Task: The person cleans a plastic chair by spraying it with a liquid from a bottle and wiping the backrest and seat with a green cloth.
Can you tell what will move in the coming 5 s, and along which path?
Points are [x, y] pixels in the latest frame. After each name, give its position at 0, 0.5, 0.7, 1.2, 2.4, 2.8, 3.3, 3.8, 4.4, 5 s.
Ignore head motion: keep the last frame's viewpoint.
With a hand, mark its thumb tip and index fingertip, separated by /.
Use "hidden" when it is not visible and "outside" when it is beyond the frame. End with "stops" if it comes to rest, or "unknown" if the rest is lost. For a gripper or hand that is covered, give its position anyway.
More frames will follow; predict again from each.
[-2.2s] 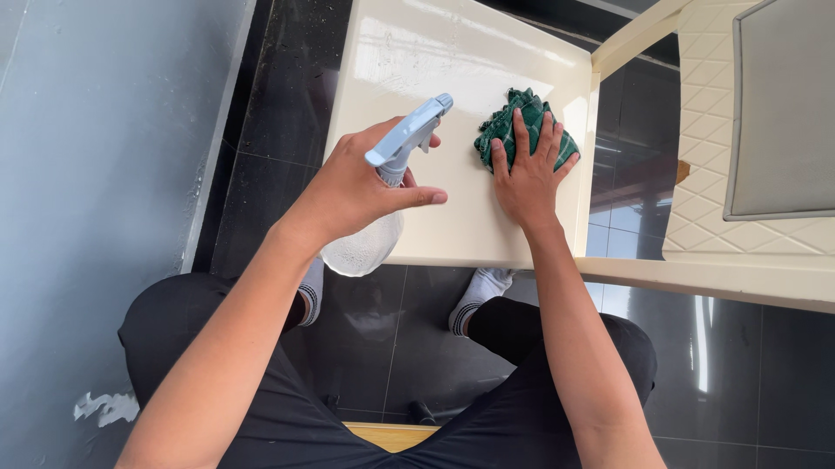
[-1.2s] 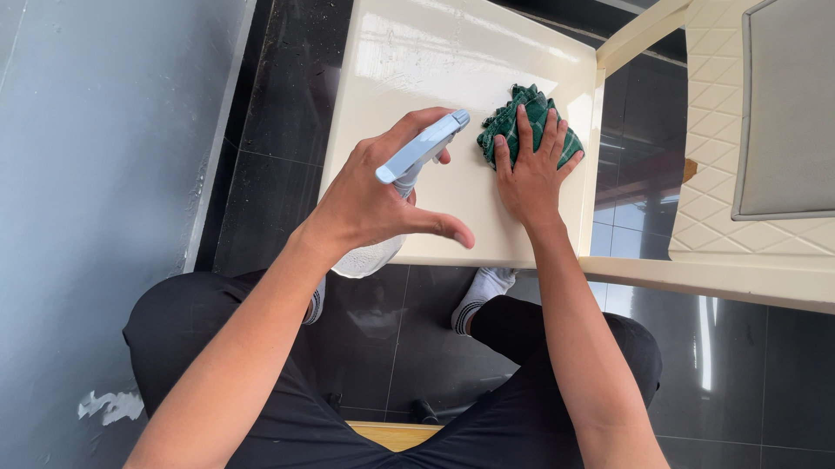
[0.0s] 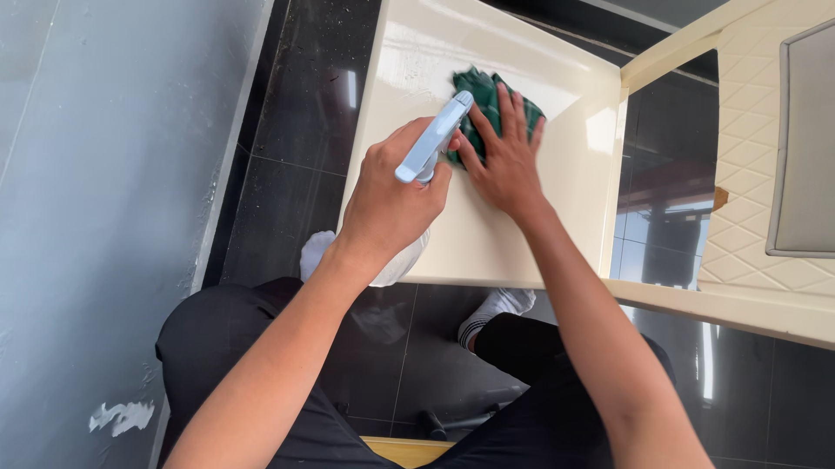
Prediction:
clear spray bottle with light blue trigger head: [415, 185] [360, 178] [347, 165] [335, 160] [316, 167] [351, 179] [417, 205] [421, 210] [438, 204] [449, 216]
green checked cloth: [493, 117] [524, 37] [444, 23] [439, 138] [412, 50] [414, 190] [534, 232] [591, 175] [613, 80] [586, 182]
left hand: [438, 162]/[454, 132] [377, 159]/[397, 133] [361, 143]/[374, 116] [351, 140]/[366, 123] [331, 142]/[340, 130] [374, 155]/[381, 154] [445, 189]/[459, 181] [462, 200]/[477, 190] [480, 189]/[498, 178] [489, 212]/[506, 202]
right hand: [460, 141]/[469, 100] [495, 43]/[518, 8] [413, 38]/outside [412, 165]/[418, 118] [383, 83]/[383, 65] [379, 217]/[381, 187] [503, 250]/[519, 212] [564, 183]/[594, 152] [595, 78]/[636, 55] [564, 176]/[607, 158]

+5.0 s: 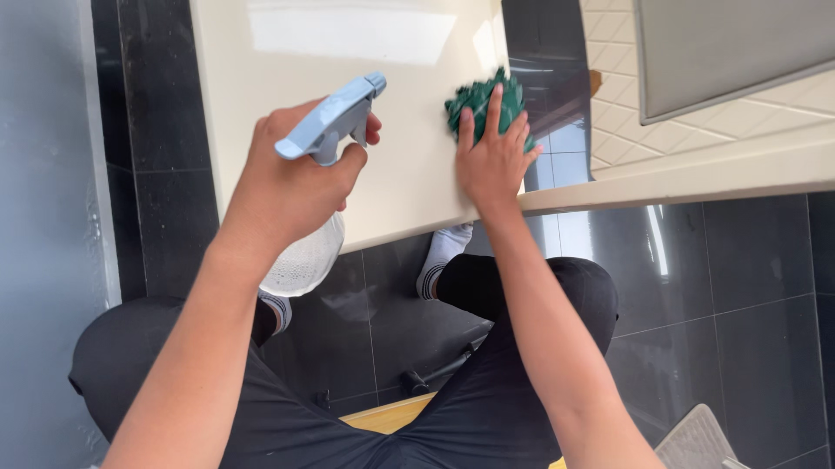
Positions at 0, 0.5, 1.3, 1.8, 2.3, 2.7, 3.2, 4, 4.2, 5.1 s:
clear spray bottle with light blue trigger head: [324, 164] [336, 168] [311, 154] [313, 164] [322, 172] [299, 149] [303, 137] [276, 154] [242, 164] [218, 119]
green checked cloth: [488, 115] [491, 133] [483, 14] [491, 86] [504, 154] [471, 10] [438, 42] [493, 165] [500, 160] [421, 144]
left hand: [362, 150]/[378, 136] [373, 151]/[392, 138] [348, 130]/[365, 119] [348, 148]/[366, 133] [352, 152]/[368, 141] [332, 124]/[345, 113] [326, 109]/[339, 93] [308, 130]/[321, 124] [269, 134]/[281, 129] [240, 93]/[247, 88]
right hand: [465, 114]/[501, 87] [466, 119]/[509, 100] [472, 15]/outside [481, 91]/[499, 74] [480, 144]/[513, 123] [438, 17]/outside [411, 64]/[412, 28] [471, 193]/[471, 157] [473, 181]/[484, 145] [396, 175]/[398, 134]

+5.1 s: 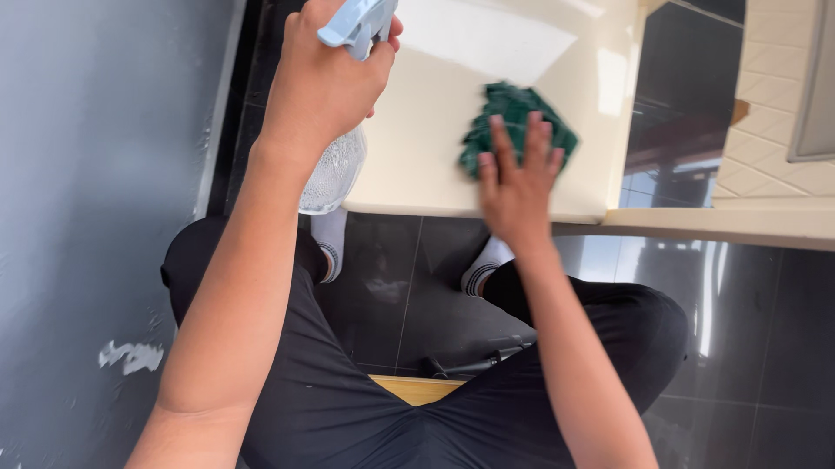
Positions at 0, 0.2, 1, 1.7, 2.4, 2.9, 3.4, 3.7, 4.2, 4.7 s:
clear spray bottle with light blue trigger head: [356, 60] [359, 67] [305, 24] [328, 55] [328, 39] [323, 41] [311, 39] [321, 47] [338, 76] [343, 80]
green checked cloth: [517, 133] [572, 128] [383, 109] [563, 15] [473, 125] outside outside [425, 54] [526, 174] [449, 176]
left hand: [384, 39]/[390, 36] [391, 37]/[397, 36] outside [348, 20]/[358, 9] [353, 12]/outside [342, 2]/[349, 5] [327, 4]/outside [343, 11]/[348, 9] [358, 55]/[368, 51] [364, 51]/[369, 52]
right hand: [483, 159]/[496, 119] [557, 148]/[575, 116] [351, 146]/[346, 103] [529, 33]/outside [450, 158]/[450, 119] [550, 6]/outside outside [404, 95]/[394, 55] [503, 208]/[499, 173] [424, 217]/[420, 174]

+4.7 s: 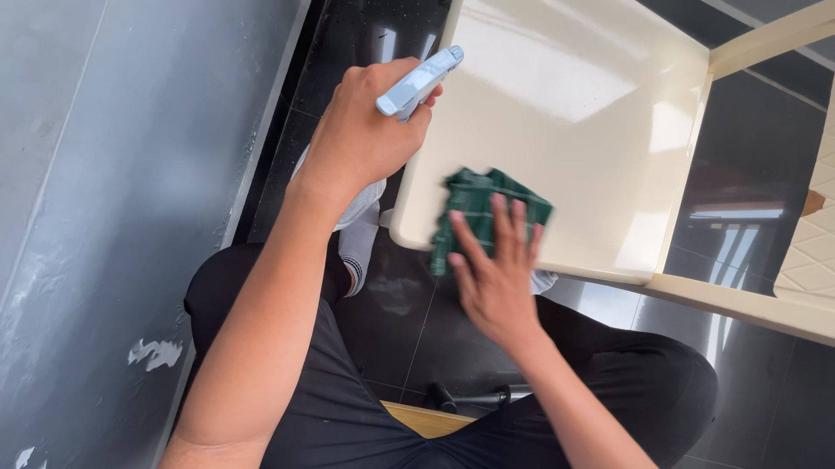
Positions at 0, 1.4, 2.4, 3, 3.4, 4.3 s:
clear spray bottle with light blue trigger head: [401, 120] [351, 85] [416, 130] [470, 118] [489, 120] [490, 157]
green checked cloth: [488, 219] outside [553, 219] [512, 216] [595, 193] [653, 50]
left hand: [426, 95]/[431, 95] [375, 52]/[376, 55] [448, 112]/[460, 109] [508, 104]/[523, 104] [528, 102]/[551, 94] [529, 126]/[555, 106]
right hand: [457, 256]/[459, 213] [443, 6]/outside [536, 269]/[529, 232] [474, 252]/[478, 215] [545, 205]/[564, 170] [625, 38]/[643, 24]

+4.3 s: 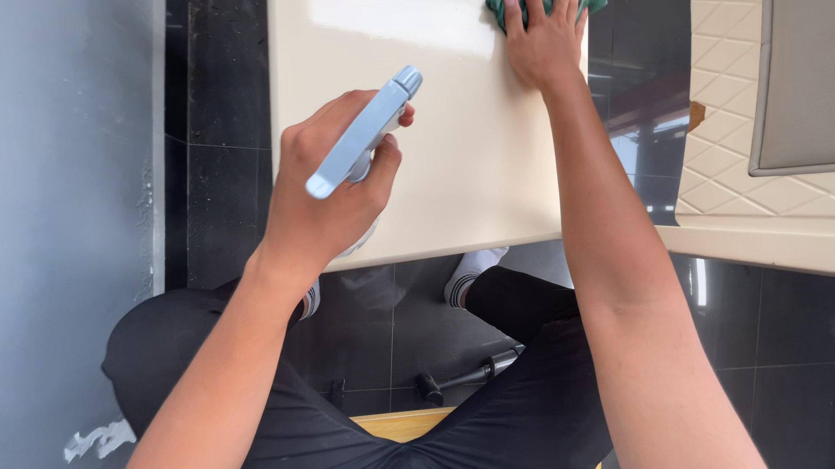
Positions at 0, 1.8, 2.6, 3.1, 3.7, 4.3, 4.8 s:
clear spray bottle with light blue trigger head: [356, 175] [331, 148] [296, 156] [281, 132] [250, 120] [272, 135] [272, 127]
green checked cloth: [543, 8] outside [445, 187] outside outside [412, 199] outside
left hand: [389, 134]/[407, 108] [361, 111]/[379, 94] [322, 120]/[333, 112] [301, 98]/[303, 114] [271, 85]/[268, 108] [294, 104]/[292, 128] [292, 92]/[294, 113]
right hand: [510, 1]/outside outside [419, 226]/[412, 186] [412, 13]/outside [393, 0]/outside [390, 239]/[380, 198] [360, 10]/outside

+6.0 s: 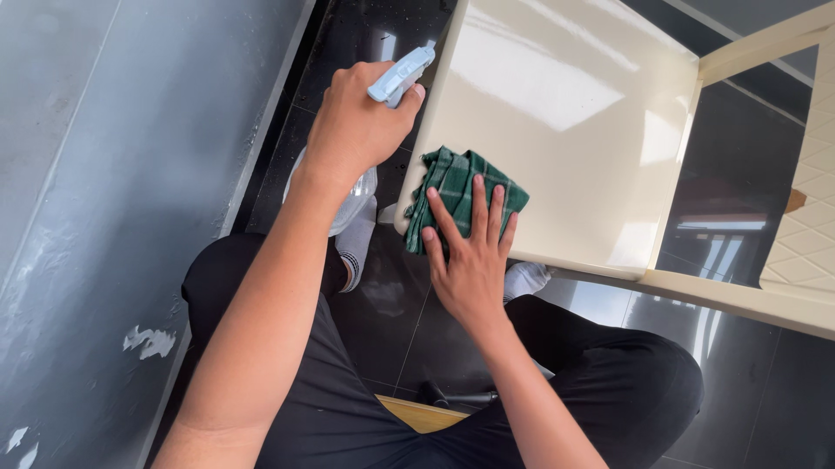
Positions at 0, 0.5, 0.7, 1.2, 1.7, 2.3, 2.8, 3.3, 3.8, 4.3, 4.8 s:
clear spray bottle with light blue trigger head: [389, 104] [389, 93] [385, 89] [388, 92] [460, 152] [486, 169] [423, 145] [413, 153] [435, 166] [482, 185] [434, 195]
green checked cloth: [462, 198] outside [489, 24] [462, 95] [562, 212] [617, 211] [613, 207] [630, 203] [624, 225] [595, 251] [608, 241]
left hand: [417, 86]/[403, 102] [416, 61]/[408, 81] [414, 56]/[407, 84] [419, 70]/[406, 82] [492, 145]/[476, 157] [517, 164]/[495, 176] [454, 132]/[431, 163] [453, 160]/[421, 169] [484, 181]/[441, 180] [522, 207]/[483, 183] [474, 220]/[443, 191]
right hand: [427, 229]/[431, 190] [466, 11]/outside unknown

